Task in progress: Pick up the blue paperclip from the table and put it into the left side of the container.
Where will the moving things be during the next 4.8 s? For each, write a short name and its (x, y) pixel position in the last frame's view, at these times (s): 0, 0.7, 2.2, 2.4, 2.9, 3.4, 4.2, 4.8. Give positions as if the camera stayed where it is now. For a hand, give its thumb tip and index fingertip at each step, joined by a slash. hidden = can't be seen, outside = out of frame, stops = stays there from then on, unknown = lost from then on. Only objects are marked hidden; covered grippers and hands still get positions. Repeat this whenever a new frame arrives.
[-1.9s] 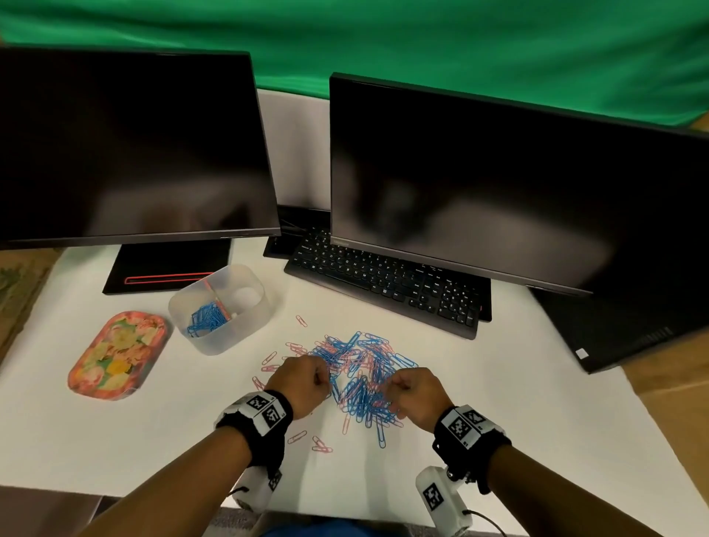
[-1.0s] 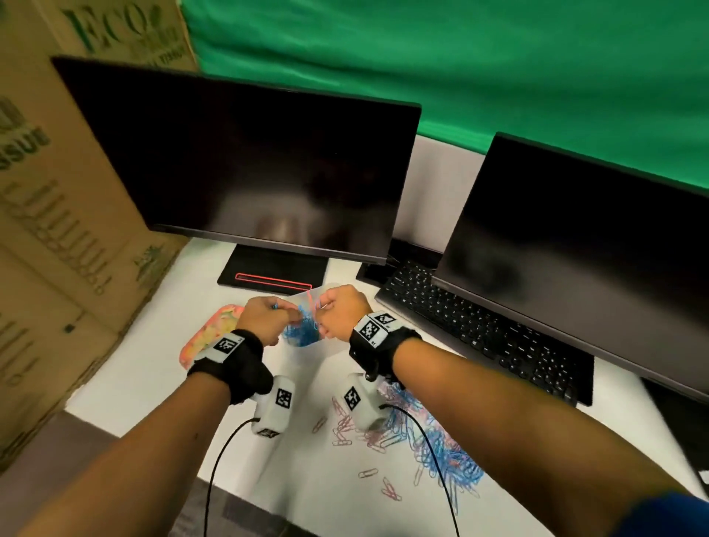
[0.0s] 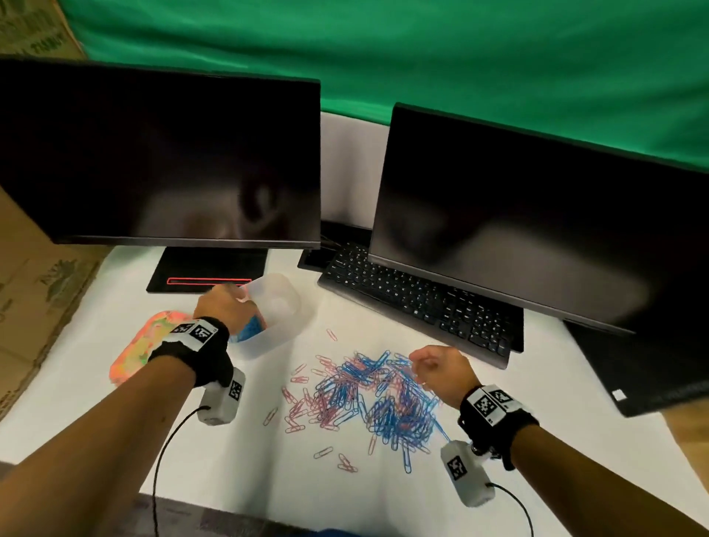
bunch of blue paperclips: hidden hidden hidden hidden (327, 361) (292, 343) hidden hidden
bunch of blue paperclips: hidden hidden hidden (386, 352) (381, 352) (333, 340) hidden hidden
left hand: (248, 305)/(243, 303) (334, 391)/(332, 391) (318, 380)/(324, 382) (321, 372)/(327, 370) (328, 368)/(327, 368) (293, 343)/(302, 332) (219, 294)/(226, 293) (337, 360)/(345, 354)
right hand: (419, 367)/(407, 368) (438, 409)/(426, 411) (395, 361)/(392, 361) (396, 356)/(384, 344) (385, 357)/(373, 349) (338, 336)/(321, 330) (302, 304)/(295, 298) (397, 354)/(385, 354)

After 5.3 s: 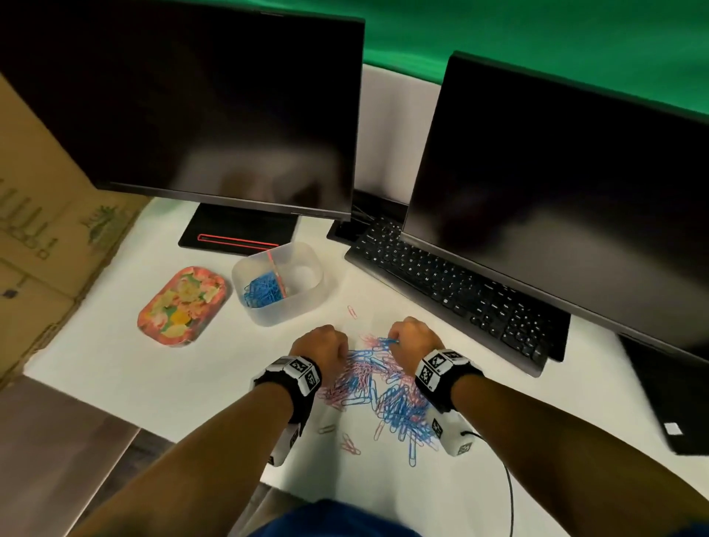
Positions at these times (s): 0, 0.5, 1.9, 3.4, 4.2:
bunch of blue paperclips: hidden (401, 332) (384, 321) hidden hidden
left hand: (339, 355)/(345, 357) (345, 346)/(351, 348) (347, 338)/(351, 329) (333, 346)/(346, 344) (352, 354)/(360, 352)
right hand: (396, 340)/(390, 336) (410, 338)/(403, 333) (371, 323)/(376, 336) (395, 345)/(389, 338) (408, 349)/(401, 354)

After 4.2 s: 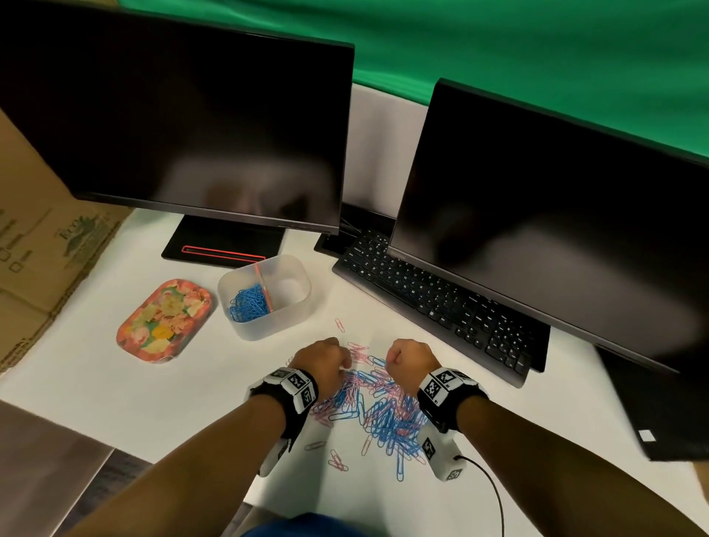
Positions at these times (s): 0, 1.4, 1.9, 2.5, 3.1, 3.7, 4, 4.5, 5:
bunch of blue paperclips: hidden (379, 356) (389, 351) (402, 346) (273, 289) hidden hidden hidden hidden
left hand: (339, 368)/(348, 365) (326, 353)/(339, 352) (362, 368)/(368, 369) (346, 346)/(360, 340) (232, 259)/(250, 274) (268, 313)/(271, 312) (290, 370)/(299, 368) (292, 363)/(302, 359) (294, 358)/(299, 361)
right hand: (395, 362)/(388, 367) (386, 359)/(379, 353) (401, 349)/(400, 354) (396, 331)/(393, 332) (266, 277)/(255, 280) (317, 318)/(304, 315) (344, 388)/(333, 379) (359, 395)/(352, 380) (354, 398)/(336, 390)

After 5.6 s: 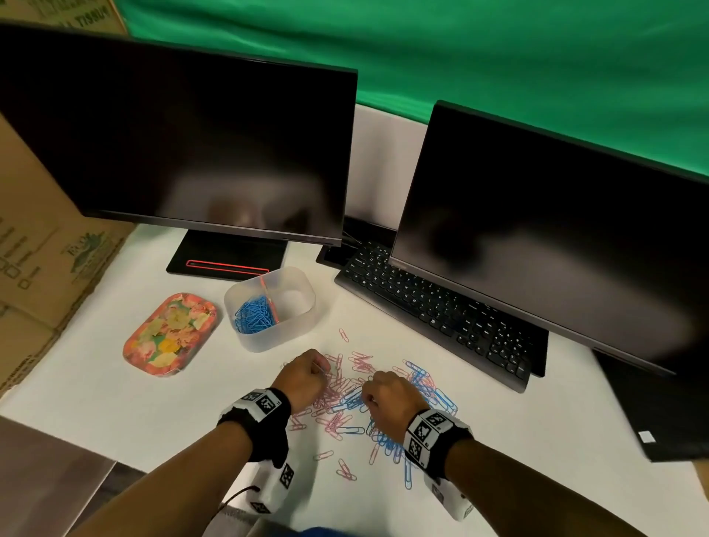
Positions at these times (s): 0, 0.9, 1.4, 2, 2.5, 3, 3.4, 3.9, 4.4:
bunch of blue paperclips: hidden hidden hidden (331, 374) (336, 384) (308, 363) (284, 346) (251, 323) hidden
bunch of blue paperclips: hidden hidden (380, 382) hidden hidden hidden (387, 374) (298, 326) hidden
left hand: (318, 381)/(326, 375) (330, 385)/(336, 382) (347, 388)/(348, 388) (329, 373)/(339, 373) (344, 393)/(340, 395) (346, 397)/(341, 400) (343, 376)/(346, 379) (258, 308)/(266, 301) (245, 280)/(248, 289)
right hand: (376, 394)/(366, 395) (373, 393)/(370, 392) (390, 381)/(379, 377) (382, 398)/(372, 389) (378, 408)/(359, 407) (381, 405)/(372, 397) (377, 378)/(371, 381) (290, 316)/(286, 315) (279, 296)/(267, 298)

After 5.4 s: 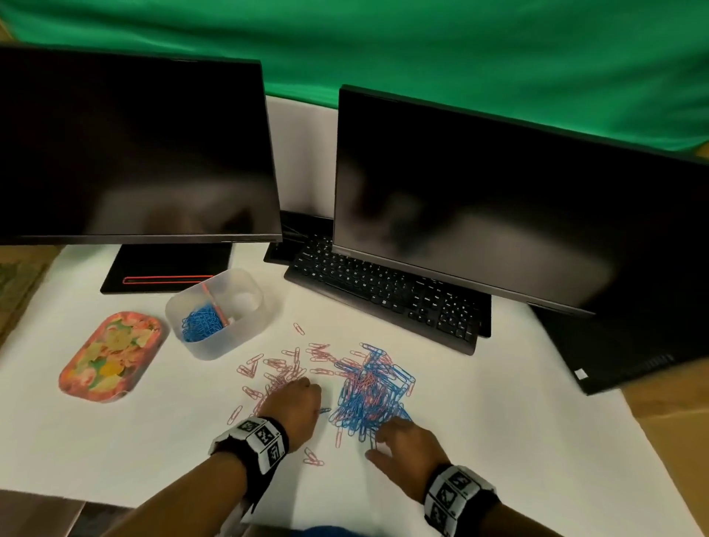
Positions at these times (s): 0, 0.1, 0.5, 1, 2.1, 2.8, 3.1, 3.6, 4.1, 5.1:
bunch of blue paperclips: hidden hidden (370, 450) (409, 418) (400, 386) (249, 335) (192, 317) hidden hidden hidden
left hand: (314, 403)/(315, 404) (318, 399)/(321, 403) (333, 382)/(338, 380) (333, 384)/(337, 386) (332, 375)/(334, 383) (244, 313)/(268, 313) (172, 287)/(198, 294) (259, 299)/(257, 288) (353, 418)/(342, 407) (343, 379)/(345, 355)
right hand: (368, 449)/(377, 440) (370, 442)/(373, 434) (381, 445)/(367, 436) (427, 418)/(417, 404) (397, 385)/(401, 389) (258, 332)/(244, 314) (284, 294)/(268, 277) (399, 358)/(387, 359) (378, 437)/(365, 427) (387, 344)/(385, 350)

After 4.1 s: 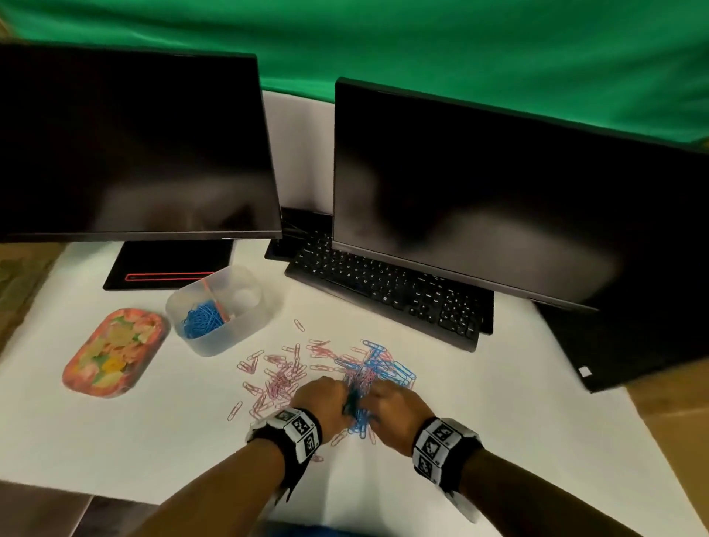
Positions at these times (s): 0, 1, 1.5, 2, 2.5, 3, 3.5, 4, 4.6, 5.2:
bunch of blue paperclips: hidden (379, 353) (334, 350) (275, 335) (199, 315) hidden hidden hidden hidden hidden
left hand: (353, 414)/(342, 404) (343, 375)/(344, 351) (322, 349)/(334, 351) (258, 307)/(282, 314) (177, 281)/(184, 298) (334, 363)/(336, 364) (330, 380)/(332, 381) (318, 371)/(320, 361) (385, 413)/(373, 403) (346, 393)/(344, 386)
right hand: (377, 434)/(365, 423) (387, 341)/(384, 346) (349, 321)/(349, 327) (352, 318)/(349, 327) (422, 364)/(410, 366) (401, 372)/(402, 370) (404, 376)/(400, 380) (408, 365)/(397, 352) (394, 396)/(406, 391) (403, 395)/(408, 398)

